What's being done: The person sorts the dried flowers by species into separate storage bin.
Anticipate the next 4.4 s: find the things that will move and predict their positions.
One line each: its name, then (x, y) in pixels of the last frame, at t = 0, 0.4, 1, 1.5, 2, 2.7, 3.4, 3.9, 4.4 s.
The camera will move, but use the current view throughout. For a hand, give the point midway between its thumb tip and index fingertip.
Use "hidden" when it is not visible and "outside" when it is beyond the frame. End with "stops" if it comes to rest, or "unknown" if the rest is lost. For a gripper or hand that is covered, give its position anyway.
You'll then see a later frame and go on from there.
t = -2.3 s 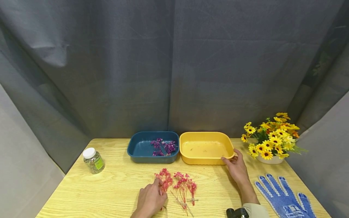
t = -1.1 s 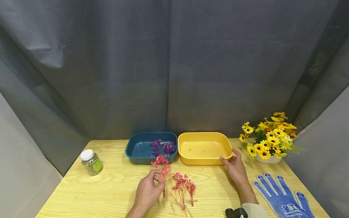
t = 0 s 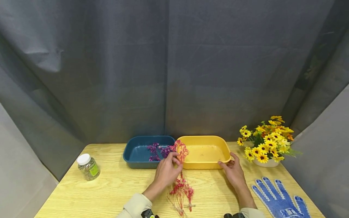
coral-pink dried flower bunch: (181, 151) (185, 141) (189, 132) (191, 143) (193, 149) stops
left hand: (185, 158) (188, 148) (191, 139) (192, 146) (191, 147) (188, 155) (185, 165) (183, 174) (183, 185)

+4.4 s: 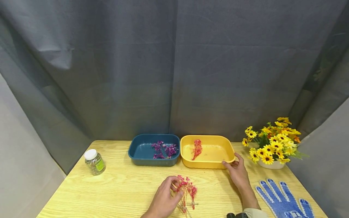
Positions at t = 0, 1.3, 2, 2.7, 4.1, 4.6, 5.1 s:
pink long-stemmed dried flower bunch: (184, 187) (181, 187) (181, 186) (180, 184) (178, 181) (182, 181) (185, 176)
small pink dried flower bunch: (193, 193) (193, 193) (193, 193) (193, 193) (186, 191) (187, 191) (191, 203)
left hand: (186, 183) (188, 198) (187, 197) (182, 193) (181, 195) (179, 196) (181, 187)

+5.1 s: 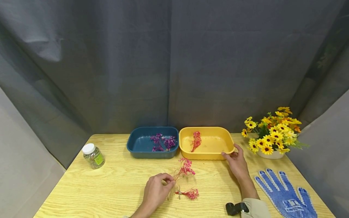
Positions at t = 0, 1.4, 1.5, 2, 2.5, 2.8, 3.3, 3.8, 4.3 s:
pink long-stemmed dried flower bunch: (184, 169) (186, 143) (187, 141) (194, 132) (197, 130) (203, 143) stops
left hand: (180, 180) (190, 156) (191, 153) (195, 141) (196, 138) (198, 139) (198, 145) (196, 155) (194, 163)

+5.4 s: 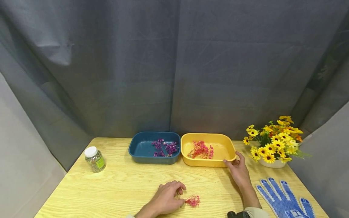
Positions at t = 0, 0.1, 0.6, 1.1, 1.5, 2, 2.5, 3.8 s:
small pink dried flower bunch: (191, 201) (191, 201) (191, 200) (192, 188) (195, 177) (196, 162) (197, 147) (197, 146)
left hand: (190, 193) (190, 195) (189, 198) (192, 187) (195, 177) (197, 162) (197, 148) (198, 143)

